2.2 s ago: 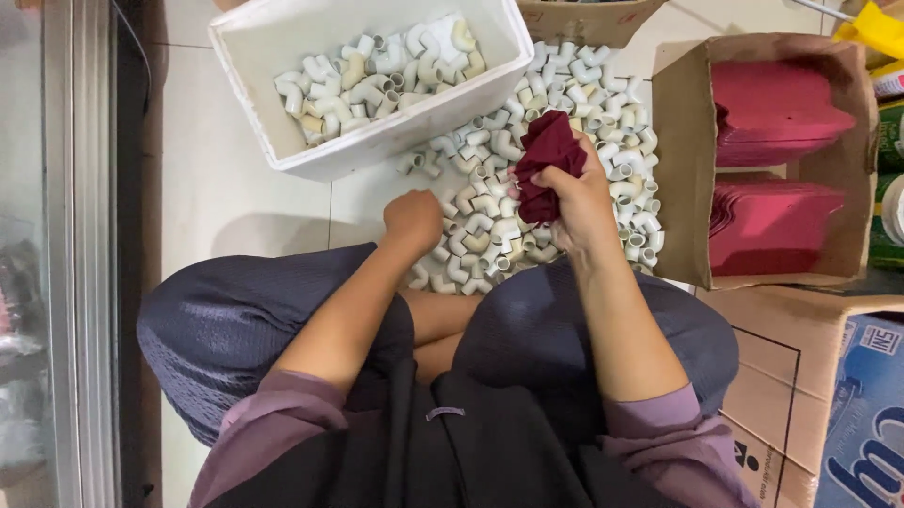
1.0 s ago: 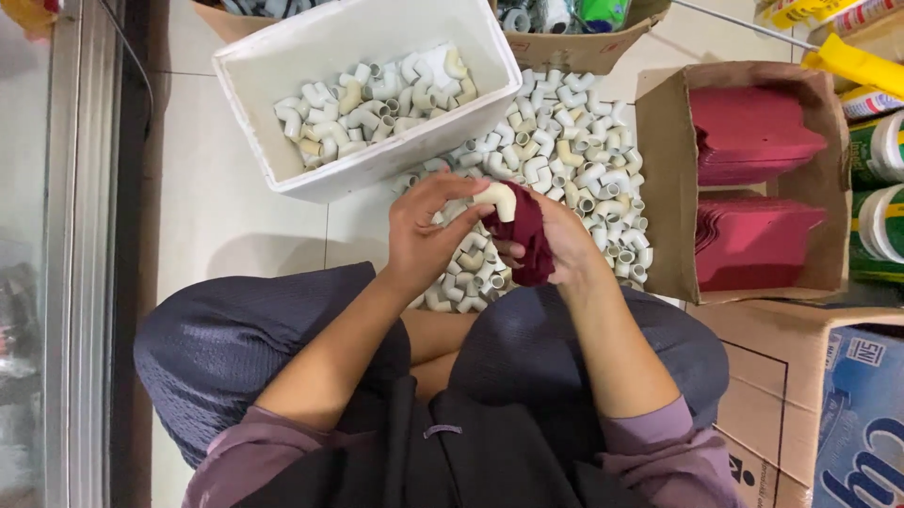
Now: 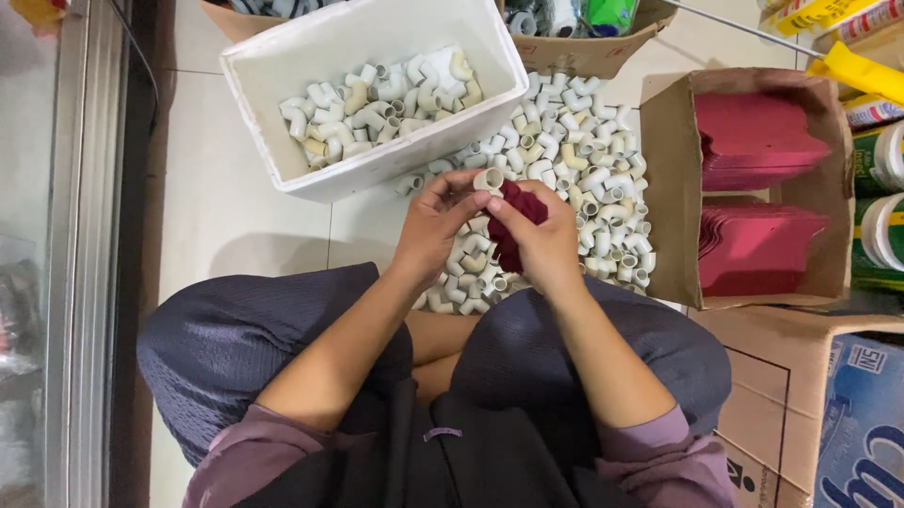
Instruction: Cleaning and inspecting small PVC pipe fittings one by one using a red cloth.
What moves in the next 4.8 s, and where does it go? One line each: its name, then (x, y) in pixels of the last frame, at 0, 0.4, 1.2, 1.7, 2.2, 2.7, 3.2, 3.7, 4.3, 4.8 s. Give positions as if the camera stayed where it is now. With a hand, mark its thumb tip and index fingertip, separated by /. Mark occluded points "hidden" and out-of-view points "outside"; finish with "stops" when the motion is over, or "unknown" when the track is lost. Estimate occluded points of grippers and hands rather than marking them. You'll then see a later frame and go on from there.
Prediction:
dark red cloth: (516, 222) (511, 224) (528, 232) (511, 203) (533, 212) (535, 211) (511, 203) (518, 230) (523, 238) (527, 222)
cream PVC elbow fitting: (489, 183) (480, 185) (496, 196) (493, 202) hidden hidden hidden hidden hidden hidden
white PVC elbow fitting: (420, 301) (420, 301) (420, 301) (420, 301) (420, 301) (445, 251) (472, 202) (491, 217) (491, 220) (497, 208)
left hand: (493, 195)/(488, 175) (467, 186)/(479, 181) (507, 213)/(487, 177) (499, 215)/(487, 189) (405, 153)/(423, 156) (429, 293)/(425, 286) (485, 209)/(463, 196) (496, 227)/(486, 202) (504, 236)/(494, 200) (498, 225)/(492, 195)
right hand: (485, 206)/(498, 200) (481, 217)/(502, 213) (541, 176)/(523, 209) (513, 187)/(508, 186) (538, 167)/(529, 190) (543, 165)/(532, 184) (499, 190)/(503, 170) (521, 188)/(510, 195) (519, 196)/(515, 200) (516, 200)/(530, 192)

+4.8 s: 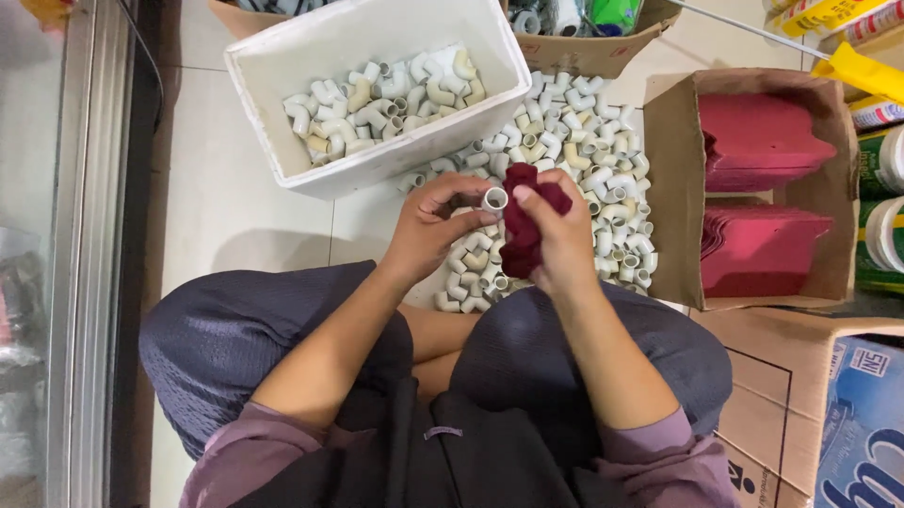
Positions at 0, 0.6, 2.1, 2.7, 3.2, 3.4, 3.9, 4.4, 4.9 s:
dark red cloth: (525, 216) (465, 228) (544, 179) (479, 193) (517, 221) (503, 208) (526, 215) (502, 212) (508, 191)
white PVC elbow fitting: hidden hidden hidden hidden (485, 180) (477, 183) (491, 194) (481, 179) (485, 204)
left hand: (497, 218)/(491, 189) (472, 190)/(492, 188) (439, 237)/(434, 231) (476, 209)/(476, 188) (483, 196)/(475, 173) (482, 198)/(478, 184) (493, 218)/(485, 183) (485, 193)/(475, 173) (498, 211)/(484, 164)
right hand: (515, 193)/(529, 186) (469, 229)/(463, 234) (556, 165)/(542, 170) (490, 192)/(481, 174) (488, 215)/(504, 200) (482, 212)/(492, 194) (506, 194)/(521, 192) (487, 201)/(491, 187) (503, 190)/(500, 180)

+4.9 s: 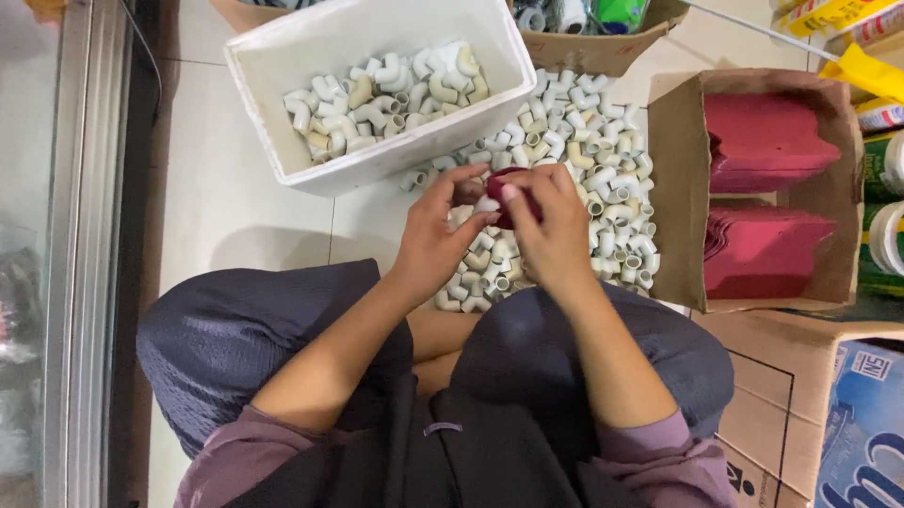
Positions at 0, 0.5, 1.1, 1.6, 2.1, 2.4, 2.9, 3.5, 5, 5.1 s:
dark red cloth: (510, 193) (550, 211) (495, 188) (526, 180) (551, 180) (545, 184) (498, 191) (489, 219) (515, 210) (512, 206)
white PVC elbow fitting: (487, 206) (446, 158) hidden hidden hidden hidden hidden hidden hidden hidden
white PVC elbow fitting: hidden hidden hidden hidden hidden hidden (457, 173) (471, 189) (476, 179) (490, 189)
left hand: (500, 213)/(486, 166) (427, 155)/(444, 151) (461, 175)/(461, 159) (524, 247)/(541, 222) (447, 223)/(448, 207) (443, 218)/(445, 211) (466, 187)/(463, 174) (482, 200)/(476, 168) (462, 178)/(479, 166) (482, 188)/(494, 169)
right hand: (505, 192)/(502, 182) (589, 152)/(537, 179) (505, 207)/(527, 154) (534, 185)/(534, 167) (535, 182)/(552, 166) (527, 180)/(543, 166) (511, 186)/(498, 157) (503, 200)/(491, 171) (518, 182)/(519, 165) (527, 179)/(516, 154)

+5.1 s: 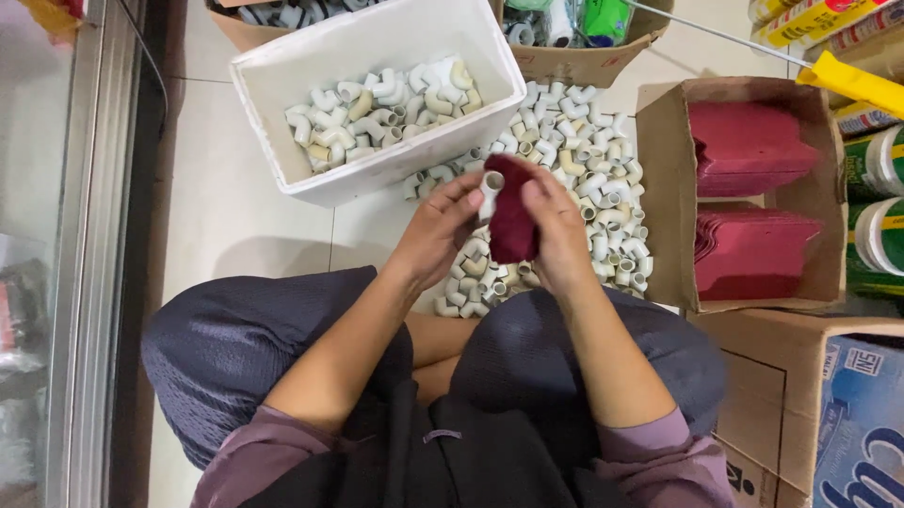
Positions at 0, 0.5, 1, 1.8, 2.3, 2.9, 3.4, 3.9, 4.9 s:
dark red cloth: (511, 209) (516, 213) (516, 202) (550, 191) (550, 195) (496, 212) (509, 222) (503, 223) (506, 216)
white PVC elbow fitting: (490, 193) (486, 203) (471, 179) hidden hidden hidden hidden hidden hidden
white PVC elbow fitting: hidden hidden hidden hidden hidden (476, 212) (478, 213) (471, 200) (488, 195)
left hand: (482, 193)/(494, 175) (481, 198)/(490, 205) (482, 198)/(462, 180) (404, 144)/(427, 152) (426, 203)/(412, 195) (487, 219)/(476, 200) (486, 220)/(476, 197) (473, 200)/(471, 197) (489, 222)/(481, 207)
right hand: (526, 182)/(515, 159) (500, 201)/(506, 198) (535, 186)/(531, 174) (539, 192)/(552, 177) (543, 191)/(554, 180) (481, 201)/(485, 180) (478, 219)/(489, 187) (470, 228)/(485, 190) (505, 198)/(493, 202)

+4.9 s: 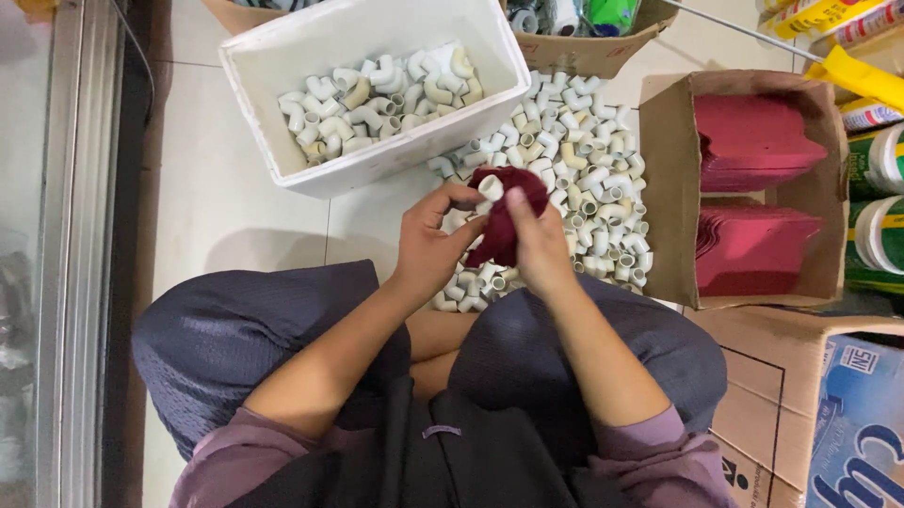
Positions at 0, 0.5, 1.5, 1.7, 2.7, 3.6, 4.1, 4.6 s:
dark red cloth: (508, 212) (479, 205) (527, 227) (529, 217) (554, 186) (531, 226) (525, 218) (539, 197)
white PVC elbow fitting: (490, 190) (458, 181) (501, 225) (379, 97) hidden hidden hidden hidden
white PVC elbow fitting: hidden hidden hidden hidden (461, 216) (508, 220) (501, 208) (484, 186)
left hand: (491, 218)/(484, 202) (464, 191)/(473, 187) (483, 222)/(498, 210) (370, 131)/(400, 126) (471, 235)/(457, 230) (496, 222)/(496, 224) (503, 220)/(506, 207) (485, 199)/(481, 188)
right hand: (508, 193)/(494, 197) (484, 215)/(466, 183) (518, 198)/(515, 203) (523, 197)/(513, 182) (560, 158)/(564, 156) (519, 217)/(511, 200) (528, 193)/(524, 195) (545, 181)/(544, 175)

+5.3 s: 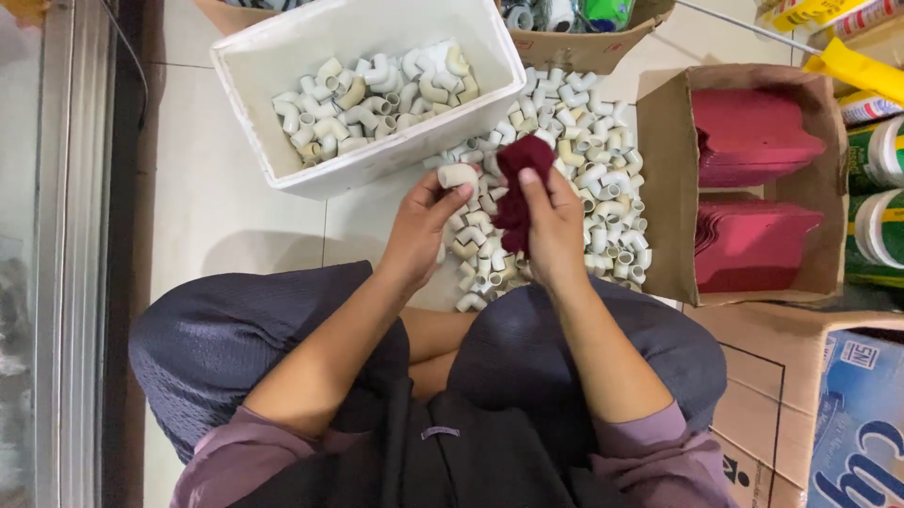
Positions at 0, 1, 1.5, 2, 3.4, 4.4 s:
dark red cloth: (521, 188) (516, 223) (506, 209) (525, 215) (473, 184) (521, 219)
white PVC elbow fitting: (458, 176) (491, 220) (475, 187) (500, 198) hidden hidden
left hand: (472, 191)/(470, 171) (498, 228)/(492, 209) (473, 197)/(475, 184) (500, 217)/(493, 186) (477, 197)/(473, 183) (487, 206)/(478, 176)
right hand: (529, 171)/(519, 162) (513, 192)/(506, 191) (491, 219)/(489, 199) (529, 179)/(512, 181) (469, 196)/(480, 163) (509, 196)/(514, 177)

